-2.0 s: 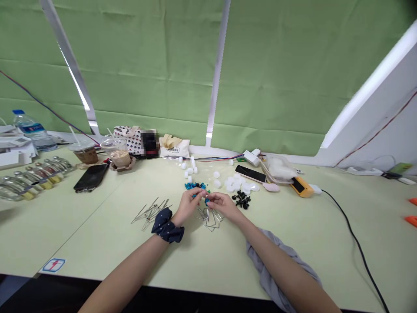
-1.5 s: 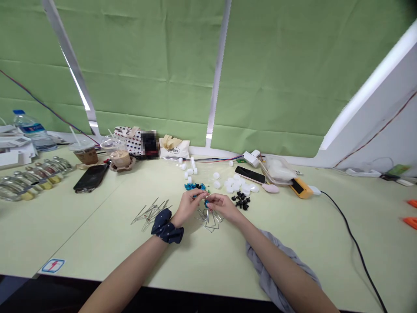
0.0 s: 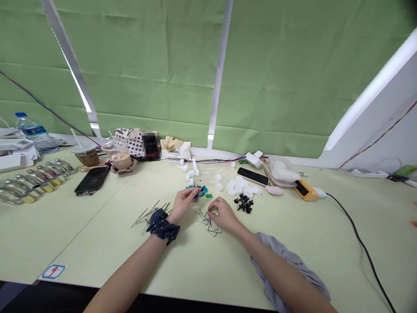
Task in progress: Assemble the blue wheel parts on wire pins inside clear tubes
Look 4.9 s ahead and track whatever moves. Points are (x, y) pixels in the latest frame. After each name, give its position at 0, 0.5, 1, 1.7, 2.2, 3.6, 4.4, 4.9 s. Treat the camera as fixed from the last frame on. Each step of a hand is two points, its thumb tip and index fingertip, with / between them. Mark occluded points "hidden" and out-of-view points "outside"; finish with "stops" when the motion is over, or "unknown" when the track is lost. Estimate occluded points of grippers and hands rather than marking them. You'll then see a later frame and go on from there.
small blue plastic wheel part: (197, 196) (197, 197) (196, 197) (196, 198) (196, 198) (196, 198) (174, 194) (172, 195)
left hand: (198, 190)/(202, 190) (198, 190)/(202, 191) (198, 191)/(203, 193) (198, 191)/(203, 192) (198, 190)/(202, 192) (199, 193)/(200, 194) (172, 193)/(169, 188) (169, 191)/(170, 185)
right hand: (209, 213)/(209, 212) (208, 213)/(209, 214) (206, 216)/(207, 217) (207, 216)/(208, 216) (208, 216)/(208, 218) (225, 211)/(221, 211) stops

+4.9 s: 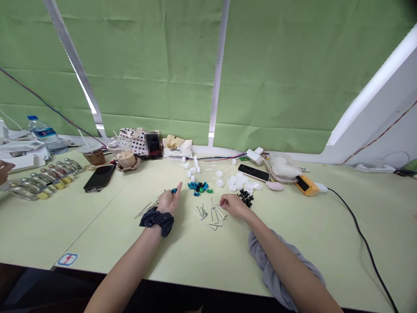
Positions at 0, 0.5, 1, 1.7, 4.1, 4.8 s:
small blue plastic wheel part: (174, 190) (166, 198) (160, 208) hidden (189, 192) (189, 192)
left hand: (172, 187)/(172, 182) (165, 197)/(166, 192) (158, 206)/(161, 199) (195, 189)/(195, 189) (115, 284)/(116, 255) (164, 269)/(186, 240)
right hand: (225, 207)/(221, 207) (225, 207)/(221, 207) (225, 207)/(222, 208) (234, 205)/(232, 203) unknown

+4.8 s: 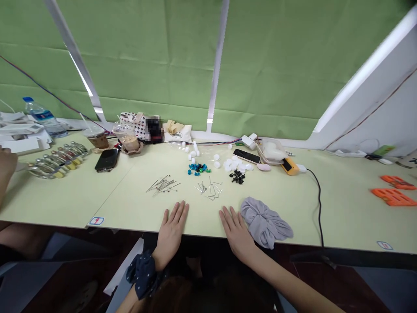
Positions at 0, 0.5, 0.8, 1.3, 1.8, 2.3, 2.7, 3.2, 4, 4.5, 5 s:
left hand: (174, 226)/(190, 206) (174, 225)/(190, 206) (176, 227)/(190, 207) (185, 187)/(186, 186) (190, 165)/(192, 166) (191, 174)/(193, 168) (191, 173)/(193, 168) (207, 181)/(207, 180) (211, 178)/(210, 180) (207, 175)/(208, 174) (207, 175)/(209, 175)
right hand: (235, 233)/(220, 212) (219, 227)/(213, 210) (209, 235)/(212, 212) (219, 187)/(219, 188) (215, 172)/(214, 174) (219, 184)/(219, 184) (219, 179)/(215, 180) (217, 178)/(215, 180) (217, 177)/(215, 179) (212, 176)/(211, 177) (212, 177)/(211, 177)

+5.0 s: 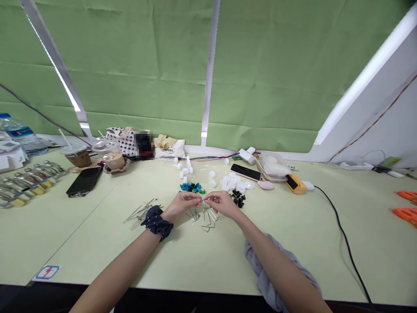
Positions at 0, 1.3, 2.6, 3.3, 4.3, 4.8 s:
left hand: (200, 201)/(202, 199) (200, 204)/(195, 196) (154, 200)/(154, 201) (179, 181)/(181, 183) (183, 183)/(185, 186) (183, 183)/(186, 186)
right hand: (206, 202)/(205, 202) (204, 208)/(199, 206) (220, 203)/(215, 205) stops

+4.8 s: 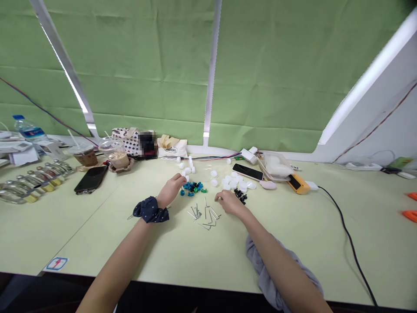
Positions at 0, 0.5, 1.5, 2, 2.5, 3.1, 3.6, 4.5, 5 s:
small blue plastic wheel part: (182, 192) (182, 192) (183, 192) (189, 188) (202, 194) stops
left hand: (185, 182)/(188, 185) (186, 187)/(187, 179) (186, 194)/(186, 192) (189, 190)/(189, 188) (205, 199)/(203, 195) stops
right hand: (221, 201)/(217, 203) (222, 201)/(217, 203) (221, 200)/(216, 202) (218, 197)/(212, 198) (211, 195)/(203, 194) (209, 196)/(202, 195) (208, 195)/(208, 197) stops

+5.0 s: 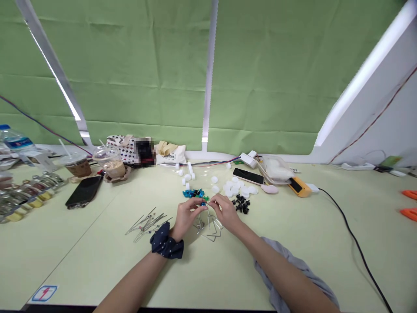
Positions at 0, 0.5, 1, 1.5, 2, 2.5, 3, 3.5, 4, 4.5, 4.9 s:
thin metal wire pin: (208, 203) (208, 203) (207, 202) (207, 203) (208, 204) (208, 205) (208, 204) (207, 204) (208, 204) (206, 204) (205, 195)

